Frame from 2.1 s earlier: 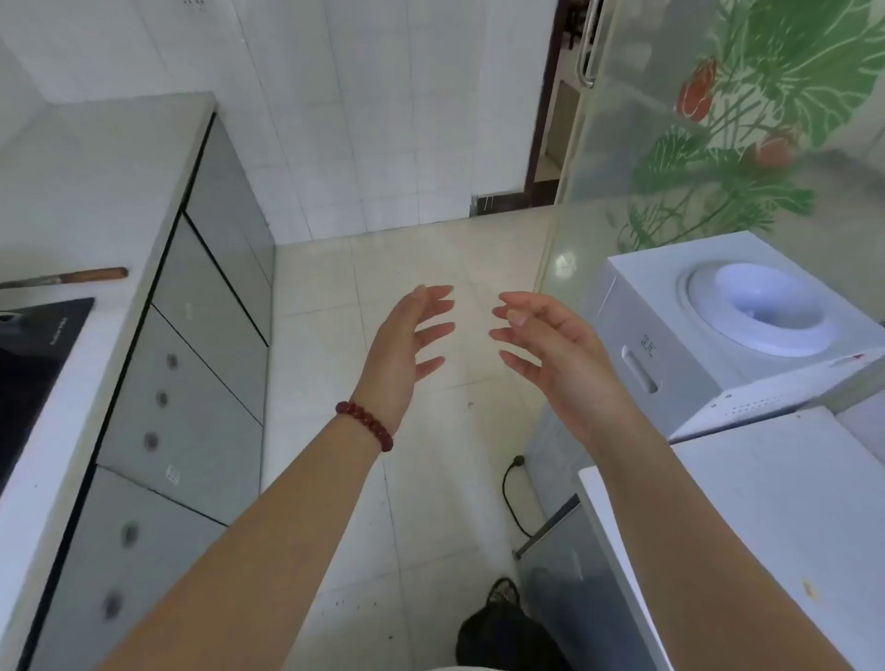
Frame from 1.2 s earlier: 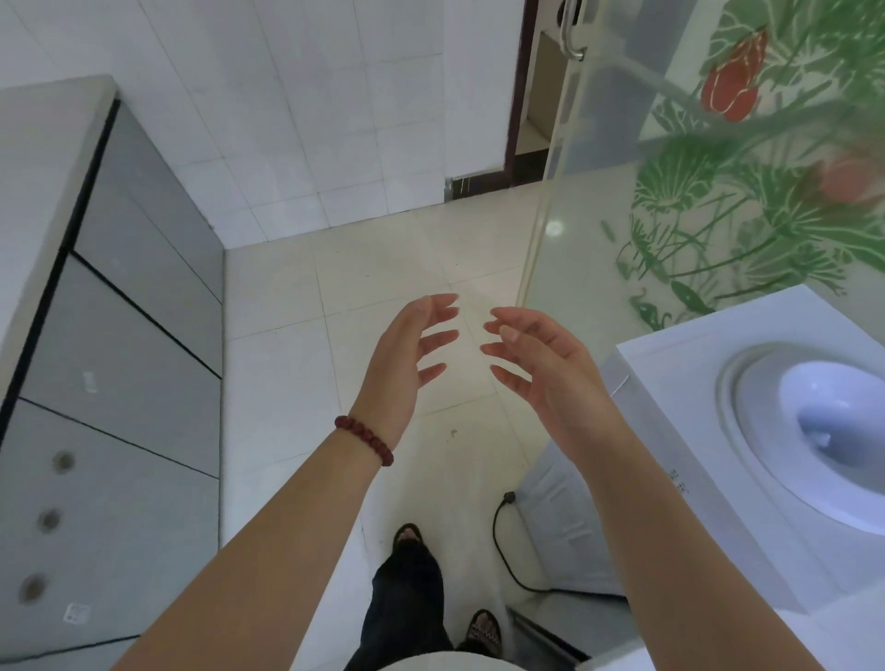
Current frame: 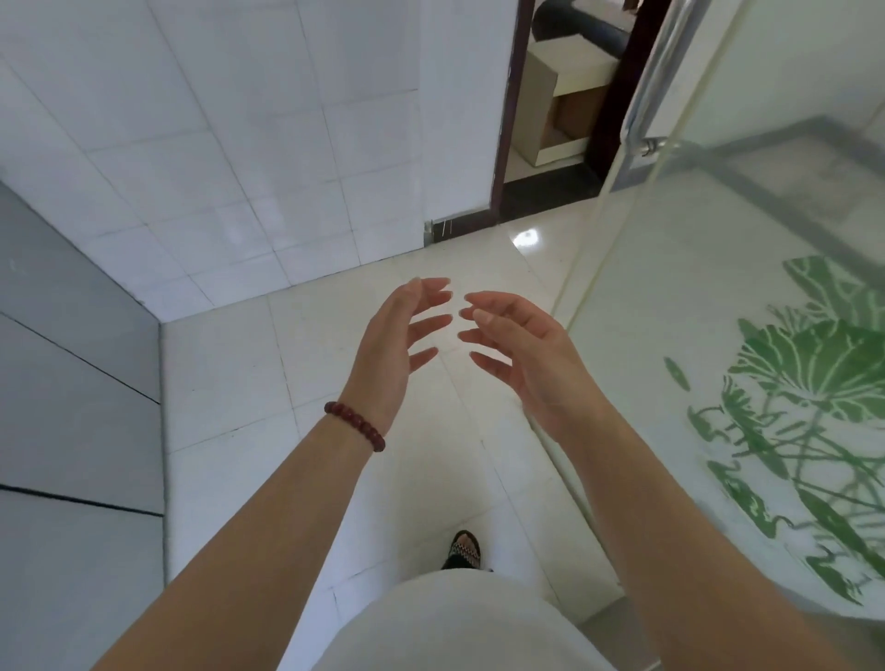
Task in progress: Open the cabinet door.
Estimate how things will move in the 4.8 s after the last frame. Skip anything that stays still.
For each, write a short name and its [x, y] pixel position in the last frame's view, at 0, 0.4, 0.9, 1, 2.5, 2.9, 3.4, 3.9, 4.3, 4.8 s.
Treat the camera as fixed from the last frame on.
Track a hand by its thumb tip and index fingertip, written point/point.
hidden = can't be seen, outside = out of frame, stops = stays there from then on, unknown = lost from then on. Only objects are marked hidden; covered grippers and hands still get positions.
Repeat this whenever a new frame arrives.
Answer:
left hand: [413, 282]/[450, 283] [388, 195]/[418, 200] [311, 81]/[338, 91] [294, 72]/[320, 81] outside/[10, 82] outside outside outside outside outside
right hand: [473, 316]/[464, 303] [440, 213]/[433, 207] [350, 91]/[345, 88] [333, 78]/[329, 77] [20, 60]/[11, 65] outside outside outside outside outside

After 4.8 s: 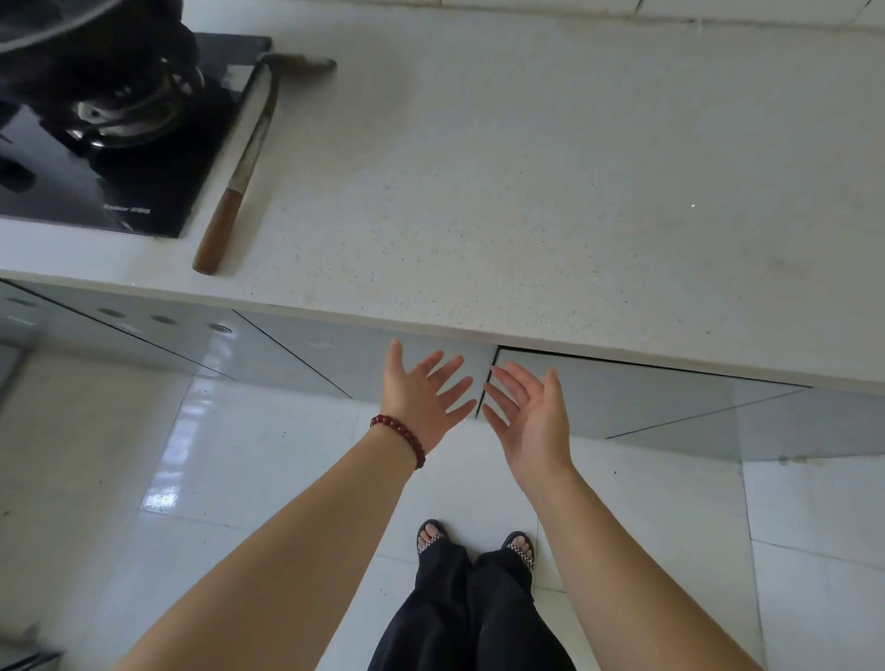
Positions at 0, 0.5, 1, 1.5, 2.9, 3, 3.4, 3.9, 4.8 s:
grey cabinet door with black trim: [362, 362] [363, 363] [366, 361] [360, 369] [354, 409] [348, 406] [320, 415] [269, 424] [257, 423]
left hand: [402, 342]/[449, 352] [396, 331]/[451, 338] [406, 332]/[458, 336] [398, 382]/[449, 377] [243, 542]/[311, 516] [214, 562]/[288, 534] [64, 652]/[159, 609] outside/[40, 657] [91, 582]/[196, 550]
right hand: [548, 367]/[502, 359] [558, 367]/[518, 359] [565, 379]/[527, 368] [578, 414]/[537, 405] [457, 513]/[413, 510] [433, 529]/[388, 530] [305, 595]/[268, 590] [203, 612]/[176, 605] [326, 547]/[274, 538]

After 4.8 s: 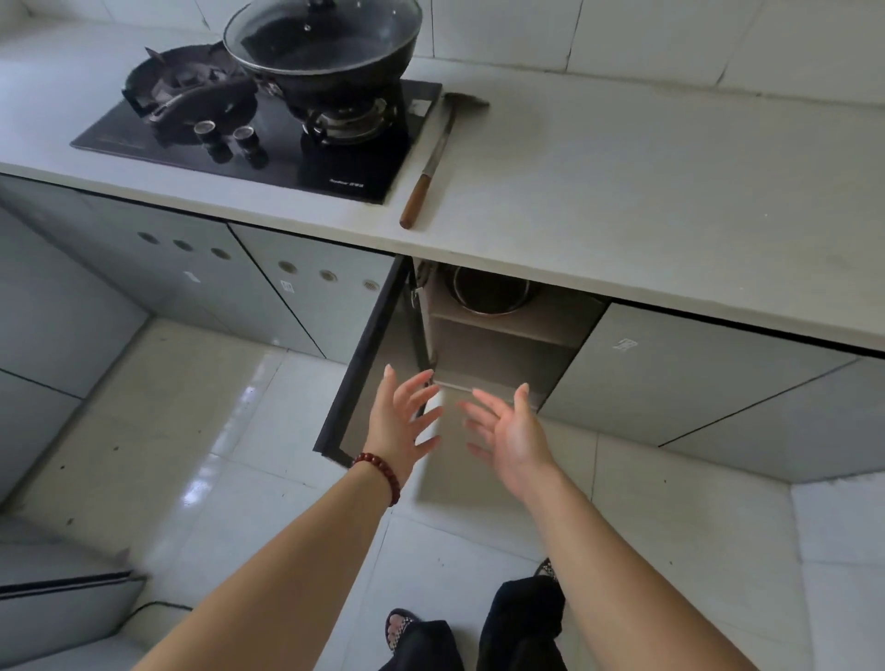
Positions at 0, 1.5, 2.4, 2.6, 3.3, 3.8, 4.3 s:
grey cabinet door with black trim: [678, 376] [678, 376] [680, 388] [681, 404] [748, 465] [810, 513] [844, 523]
left hand: [392, 368]/[437, 374] [574, 300]/[594, 312] [584, 339]/[602, 354] [591, 367]/[608, 382] [700, 509]/[733, 532] [820, 581]/[832, 598] [853, 577]/[868, 594]
right hand: [520, 386]/[467, 391] [657, 348]/[627, 333] [669, 404]/[639, 379] [688, 439]/[658, 412] [829, 600]/[783, 560] outside outside

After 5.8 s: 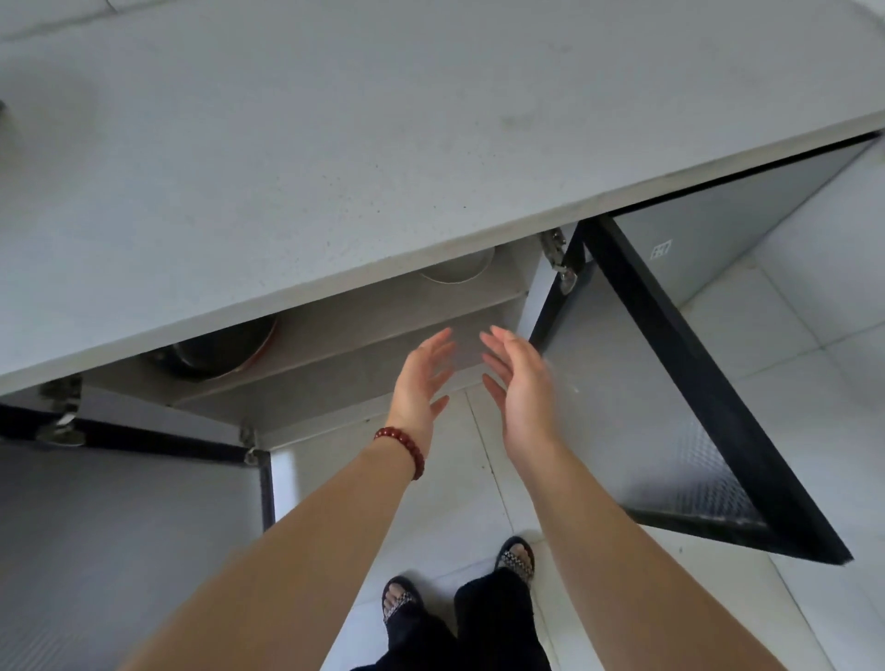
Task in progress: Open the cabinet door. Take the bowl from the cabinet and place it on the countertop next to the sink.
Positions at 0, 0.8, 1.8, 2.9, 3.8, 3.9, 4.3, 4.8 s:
white bowl with pink flowers: [456, 264] [456, 264] [456, 264] [448, 292] [451, 300] [451, 300] [450, 322] [440, 373]
left hand: [431, 343]/[456, 328] [428, 300]/[444, 291] [402, 264]/[420, 255] [385, 293]/[413, 288] [386, 284]/[404, 285] [386, 282]/[405, 286] [373, 296]/[394, 303] [305, 351]/[345, 350]
right hand: [499, 337]/[486, 325] [500, 299]/[482, 293] [503, 265]/[488, 256] [514, 296]/[502, 289] [516, 290]/[504, 286] [513, 289]/[502, 285] [514, 300]/[502, 296] [531, 321]/[520, 324]

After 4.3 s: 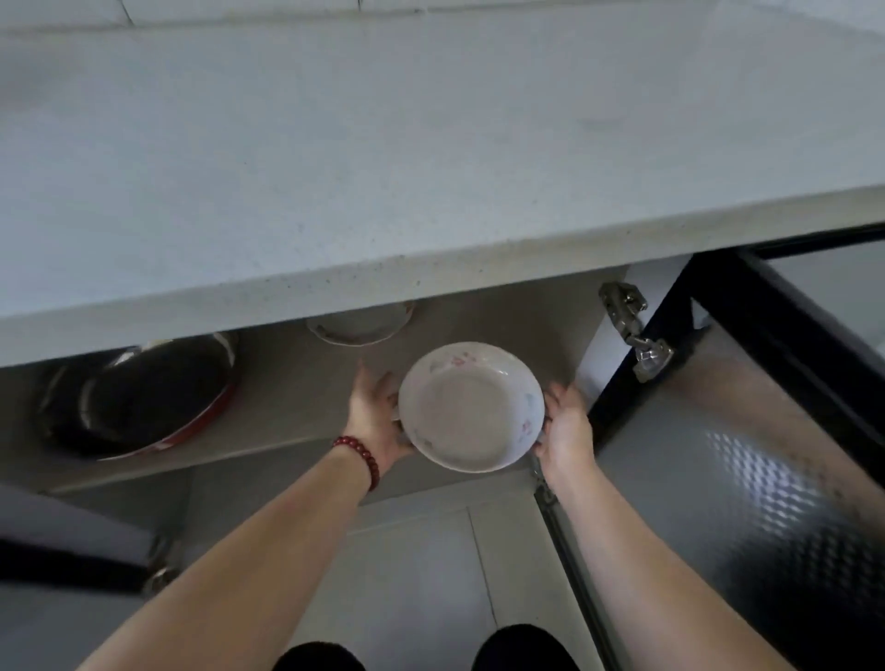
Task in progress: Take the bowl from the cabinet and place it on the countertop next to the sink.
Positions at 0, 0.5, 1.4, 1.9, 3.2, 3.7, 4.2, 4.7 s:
white bowl with pink flowers: [470, 407] [468, 484] hidden hidden hidden hidden hidden hidden
left hand: [368, 357]/[396, 374] [211, 407]/[303, 422] unknown
right hand: [564, 384]/[543, 379] [640, 402]/[602, 410] unknown

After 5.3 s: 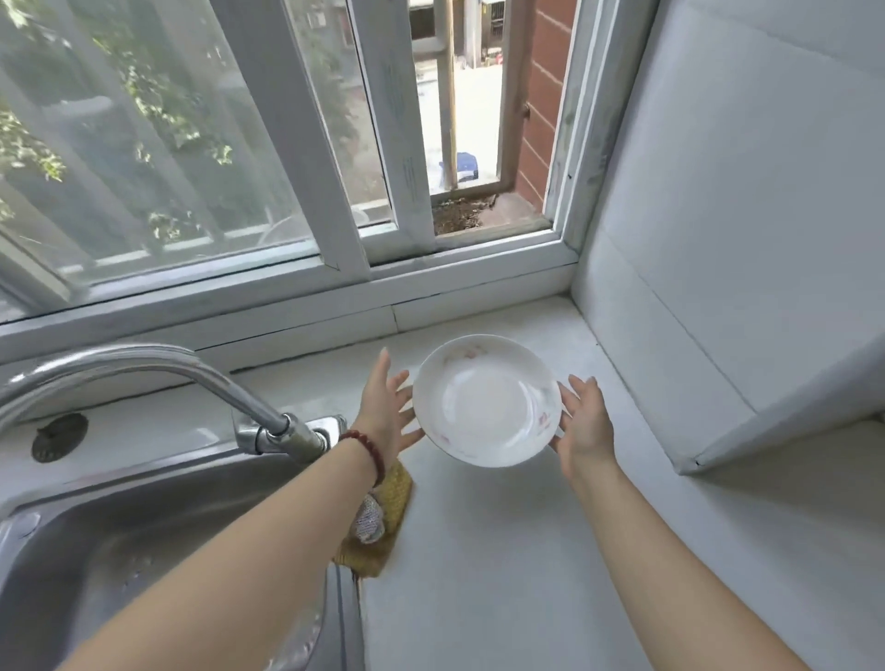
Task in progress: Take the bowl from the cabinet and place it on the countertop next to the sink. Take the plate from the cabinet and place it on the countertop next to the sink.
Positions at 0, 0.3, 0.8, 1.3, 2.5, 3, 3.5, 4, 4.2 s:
white bowl with pink flowers: [487, 400] [490, 379] [490, 375] [476, 383] hidden hidden hidden hidden hidden
left hand: [388, 351]/[412, 370] [406, 340]/[424, 360] [411, 339]/[427, 355] [369, 342]/[415, 346] unknown
right hand: [584, 379]/[563, 375] [571, 356]/[555, 355] [566, 355]/[554, 356] [519, 359]/[521, 344] unknown

